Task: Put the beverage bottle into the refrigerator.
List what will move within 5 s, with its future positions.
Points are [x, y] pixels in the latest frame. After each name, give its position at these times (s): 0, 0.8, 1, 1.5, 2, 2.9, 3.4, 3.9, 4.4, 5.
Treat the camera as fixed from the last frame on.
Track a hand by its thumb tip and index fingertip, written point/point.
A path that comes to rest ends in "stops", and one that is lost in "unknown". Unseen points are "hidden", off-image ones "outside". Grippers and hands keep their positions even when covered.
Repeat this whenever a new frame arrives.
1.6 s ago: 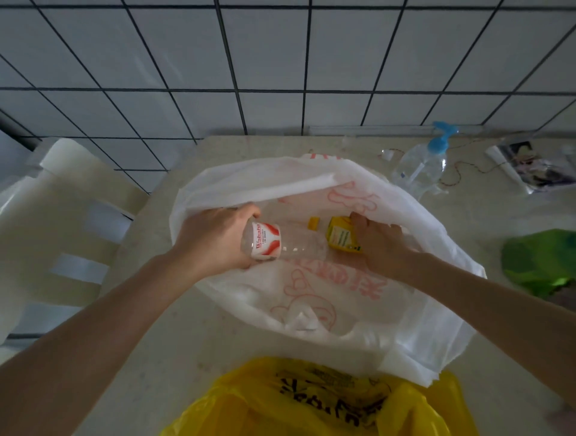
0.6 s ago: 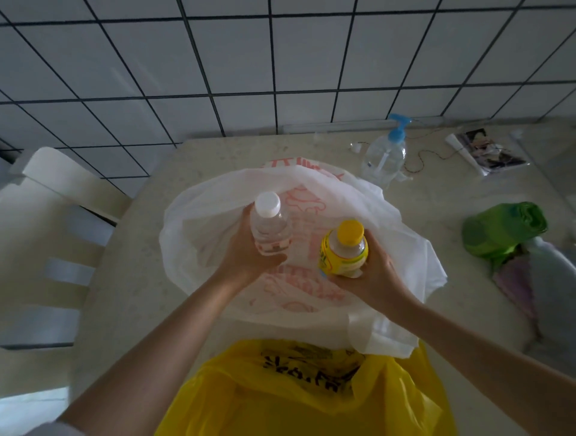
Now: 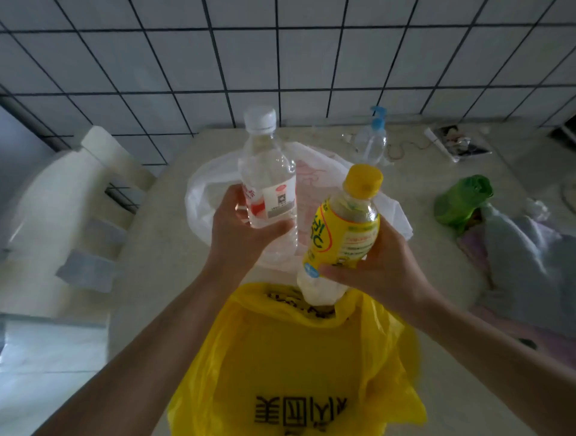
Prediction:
clear water bottle with red and white label: [272, 202] outside outside hidden hidden hidden outside outside outside outside
drink bottle with yellow cap and label: [340, 241] outside outside hidden hidden hidden outside outside outside outside
left hand: [290, 223]/[262, 193] outside outside unknown
right hand: [320, 274]/[334, 222] outside outside unknown

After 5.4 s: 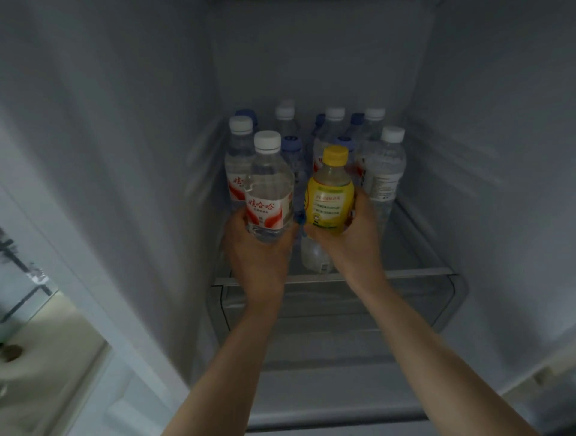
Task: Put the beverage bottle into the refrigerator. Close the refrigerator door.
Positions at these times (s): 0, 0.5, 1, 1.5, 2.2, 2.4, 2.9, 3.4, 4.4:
left hand: [300, 220]/[256, 206] [294, 240]/[262, 206] [297, 245]/[252, 215] [274, 331]/[267, 302] outside unknown
right hand: [300, 226]/[334, 189] [306, 237]/[337, 194] [305, 237]/[331, 214] [354, 309]/[361, 285] outside unknown

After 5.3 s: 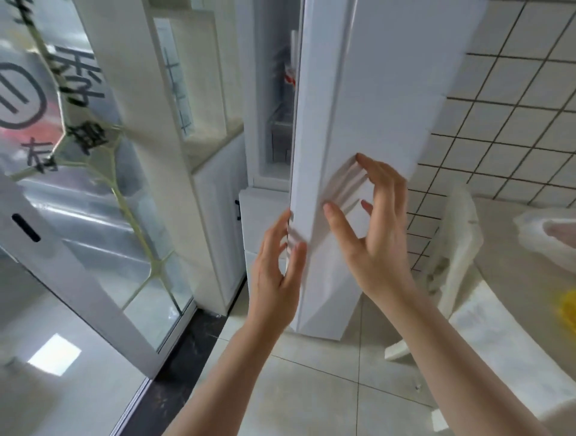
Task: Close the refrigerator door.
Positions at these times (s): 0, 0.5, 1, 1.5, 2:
white refrigerator door: [369, 126] [351, 115] [346, 107] stops
left hand: [300, 240]/[293, 209] [236, 167]/[239, 156] [223, 136]/[229, 138] [231, 116]/[240, 122] [235, 117]/[242, 121]
right hand: [329, 203]/[362, 159] [255, 158]/[276, 117] [267, 142]/[265, 107] [288, 136]/[269, 101] [293, 137]/[271, 101]

